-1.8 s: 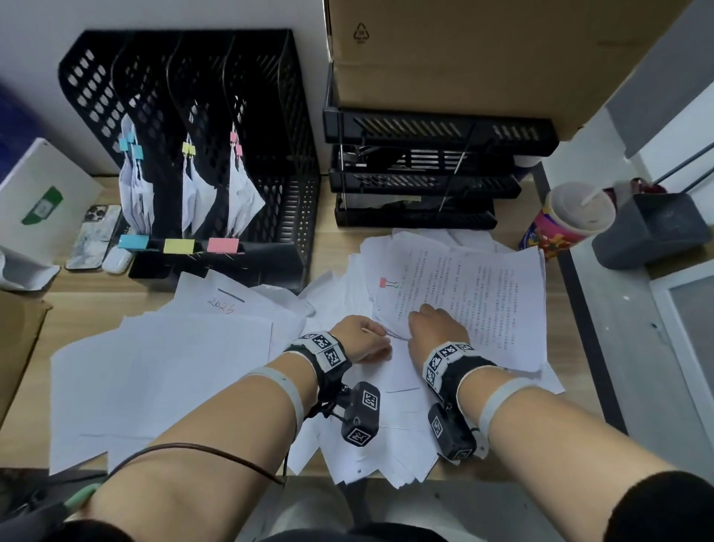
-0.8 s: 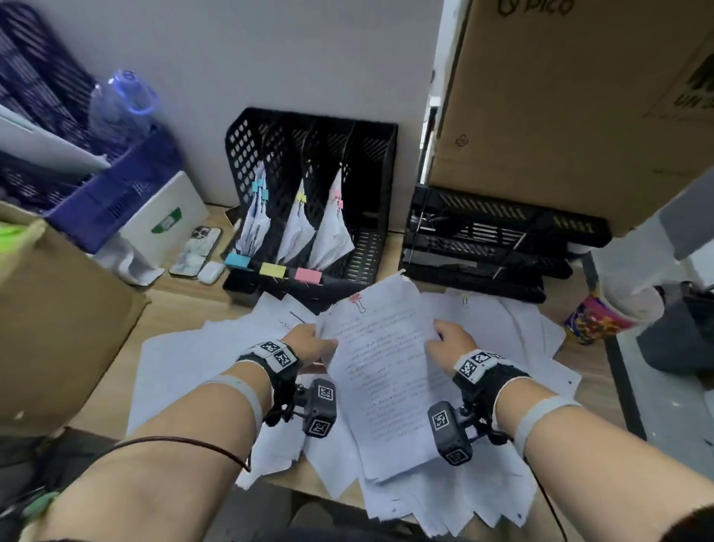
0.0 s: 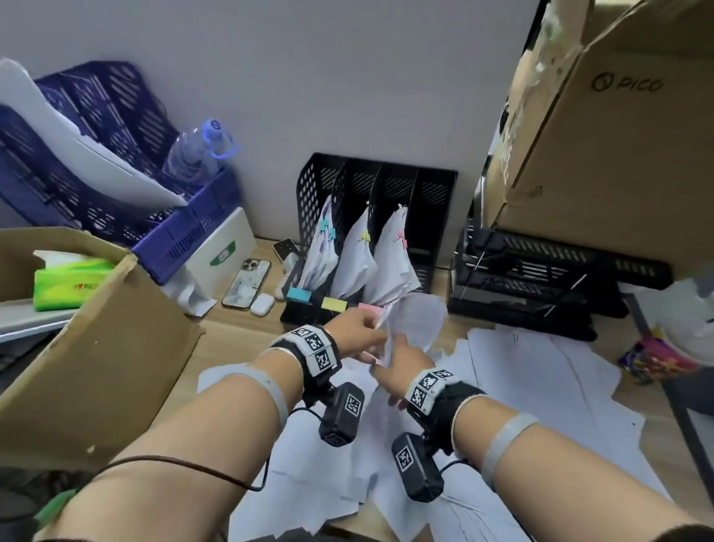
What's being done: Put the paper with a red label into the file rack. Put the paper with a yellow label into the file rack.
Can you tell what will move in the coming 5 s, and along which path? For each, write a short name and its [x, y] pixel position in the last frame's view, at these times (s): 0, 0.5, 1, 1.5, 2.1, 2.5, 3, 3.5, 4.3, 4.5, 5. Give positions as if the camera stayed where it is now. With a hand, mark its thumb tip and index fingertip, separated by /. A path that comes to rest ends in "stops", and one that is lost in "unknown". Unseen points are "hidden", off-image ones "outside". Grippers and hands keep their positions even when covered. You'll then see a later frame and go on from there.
printed papers with red clip: [399, 352] [453, 284] [409, 216] [385, 243] [388, 235] [394, 261] stops
printed papers with yellow clip: hidden hidden hidden hidden hidden hidden [526, 396] [505, 335] [368, 344] [367, 380] [365, 377]
blank white sheet: hidden hidden hidden hidden hidden hidden [522, 414] [514, 374] [418, 424] [460, 445] [493, 451]
left hand: [384, 339]/[383, 341] [399, 289]/[407, 263] [353, 253]/[356, 250] [363, 250]/[367, 245] [372, 249]/[379, 234] [448, 301]/[445, 306] [491, 401]/[492, 398] [534, 331]/[516, 343] [351, 339]/[351, 348] [338, 345]/[341, 345] [334, 347]/[341, 341]
right hand: [372, 367]/[390, 346] [461, 294]/[460, 302] [409, 230]/[407, 241] [382, 259]/[388, 253] [385, 260]/[384, 268] [456, 346]/[445, 340] [570, 424]/[590, 413] [515, 378]/[500, 350] [484, 378]/[489, 381] [519, 398]/[514, 395] [402, 362]/[411, 342]

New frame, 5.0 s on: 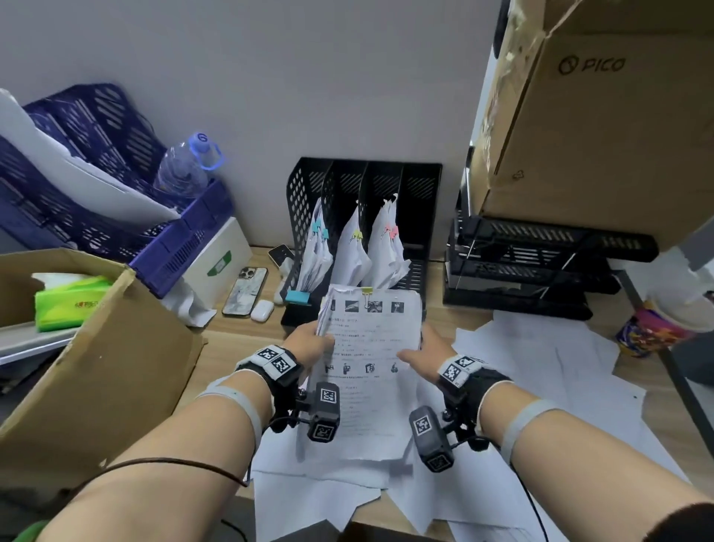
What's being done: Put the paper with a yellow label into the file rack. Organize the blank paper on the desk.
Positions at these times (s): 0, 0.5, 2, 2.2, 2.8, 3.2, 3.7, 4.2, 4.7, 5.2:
printed papers with yellow clip: [368, 371] [348, 381] [344, 226] [336, 236] [346, 250] stops
bunch of blank white sheets: [318, 475] [318, 475] [318, 475] [318, 475] [325, 413] [328, 411] [328, 410] [329, 419] [287, 417] [274, 407]
left hand: [336, 343]/[342, 337] [316, 351]/[319, 348] [310, 246]/[312, 242] [317, 247]/[317, 245] [303, 380]/[295, 355] [300, 405]/[296, 357] [288, 386]/[281, 382] [299, 390]/[304, 385] [251, 388]/[246, 382] [214, 422]/[214, 425]
right hand: [402, 353]/[410, 333] [360, 353]/[383, 338] [330, 234]/[338, 238] [338, 243]/[327, 248] [378, 390]/[391, 391] [380, 400]/[386, 402] [389, 396]/[412, 387] [356, 415]/[376, 421] [334, 390]/[326, 389] [348, 386]/[376, 368]

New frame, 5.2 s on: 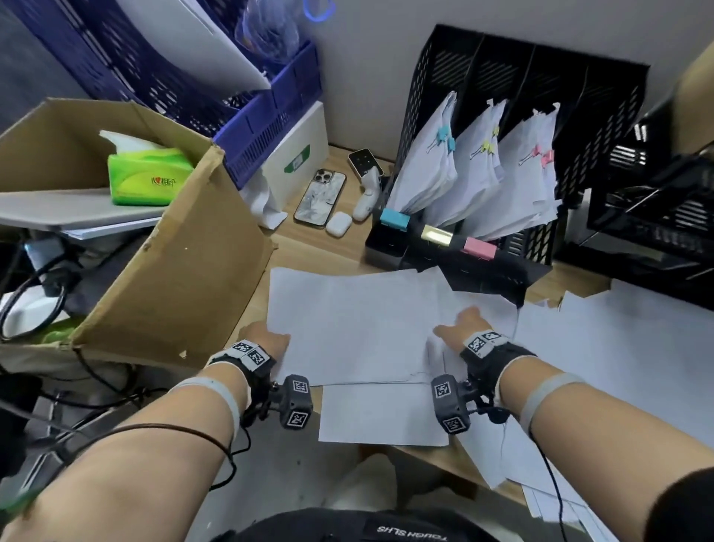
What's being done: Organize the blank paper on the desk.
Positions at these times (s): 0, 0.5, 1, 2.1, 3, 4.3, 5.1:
bunch of blank white sheets: [357, 335] [366, 339] [347, 328] [421, 365] [381, 337] [404, 256] [576, 305]
left hand: [291, 336]/[289, 338] [302, 332]/[303, 327] [274, 349]/[264, 351] [387, 342]/[363, 308] [321, 321]/[328, 310] [372, 251]/[356, 236] [513, 281]/[513, 269]
right hand: [436, 330]/[465, 316] [435, 344]/[432, 342] [435, 366]/[443, 362] [462, 391]/[461, 393] [422, 356]/[453, 357] [455, 263]/[465, 232] [609, 344]/[601, 319]

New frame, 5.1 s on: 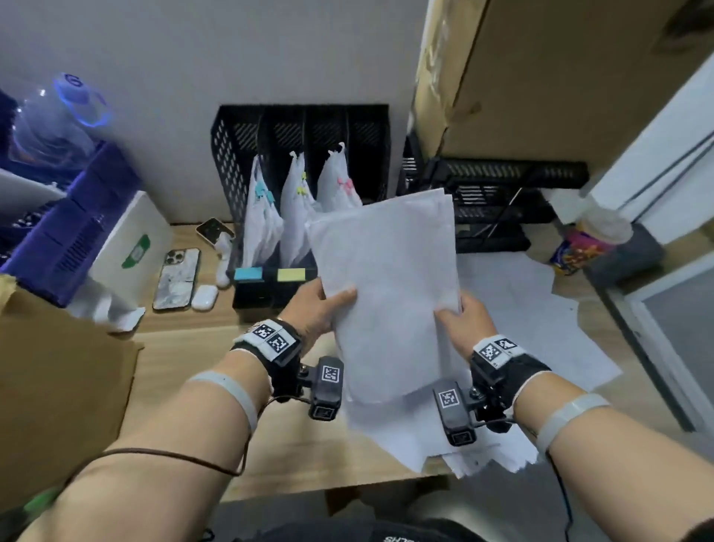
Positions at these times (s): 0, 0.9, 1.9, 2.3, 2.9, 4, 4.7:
bunch of blank white sheets: [390, 293] [489, 351] [497, 376] [474, 368] [427, 320] [370, 284] [430, 308]
large pile of blank white sheets: [508, 346] [508, 346] [516, 347] [507, 346] [463, 311] [416, 270] [443, 287]
left hand: [354, 291]/[354, 281] [419, 358]/[410, 341] [450, 344]/[434, 354] [438, 343]/[434, 334] [395, 312]/[400, 297] [321, 281]/[332, 264] [399, 273]/[398, 261]
right hand: [440, 310]/[430, 293] [538, 346]/[537, 353] [545, 391]/[548, 399] [540, 396]/[553, 397] [499, 342]/[513, 332] [455, 332]/[474, 317] [470, 295]/[469, 289]

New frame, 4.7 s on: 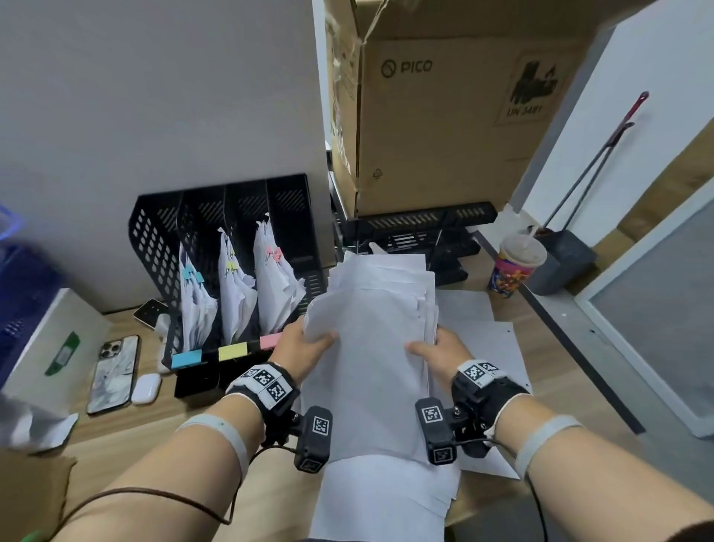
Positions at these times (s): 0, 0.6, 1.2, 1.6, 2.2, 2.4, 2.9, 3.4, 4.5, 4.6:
bunch of blank white sheets: [370, 363] [382, 334] [416, 327] [481, 365] [440, 343] [438, 337] [500, 382] [497, 411] [502, 413] [505, 410]
large pile of blank white sheets: [379, 341] [385, 323] [355, 336] [358, 339] [343, 334] [342, 335] [357, 332] [356, 324] [359, 340] [359, 340]
left hand: [334, 334]/[333, 322] [363, 335]/[352, 311] [379, 353]/[373, 342] [385, 404]/[380, 388] [372, 400]/[362, 375] [374, 397]/[362, 376] [375, 370]/[371, 341] [397, 380]/[369, 348] [461, 410]/[440, 401] [444, 384]/[422, 370]
right hand: [407, 344]/[406, 337] [418, 344]/[420, 329] [461, 324]/[457, 321] [517, 352]/[515, 351] [455, 319]/[458, 319] [450, 312]/[453, 311] [531, 360]/[526, 353] [548, 411]/[541, 406] [533, 395]/[543, 411] [544, 399]/[561, 399]

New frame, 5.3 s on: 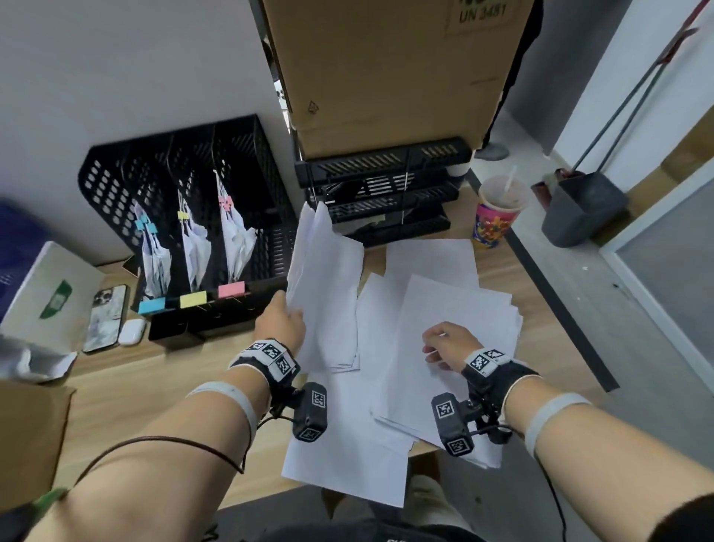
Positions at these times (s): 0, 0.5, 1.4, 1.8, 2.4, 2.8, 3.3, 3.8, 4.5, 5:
bunch of blank white sheets: [446, 363] [446, 363] [454, 370] [454, 315] [434, 312] [441, 335] [401, 349] [386, 344] [409, 350] [368, 365]
large pile of blank white sheets: [326, 291] [386, 304] [451, 370] [450, 318] [430, 318] [436, 338] [396, 357] [384, 353] [405, 355] [369, 369]
left hand: [295, 311]/[291, 311] [344, 298]/[349, 277] [415, 359]/[401, 360] [420, 327]/[403, 312] [376, 328]/[368, 309] [350, 328]/[351, 320] [316, 338]/[319, 324] [304, 378]/[309, 363] [320, 348]/[339, 324] [335, 344]/[326, 344]
right hand: [427, 338]/[424, 340] [423, 312]/[424, 313] [492, 385]/[490, 388] [504, 326]/[499, 314] [477, 323]/[480, 315] [490, 345]/[501, 331] [448, 373]/[454, 374] [420, 363]/[430, 360] [445, 367]/[448, 360] [410, 370]/[429, 357]

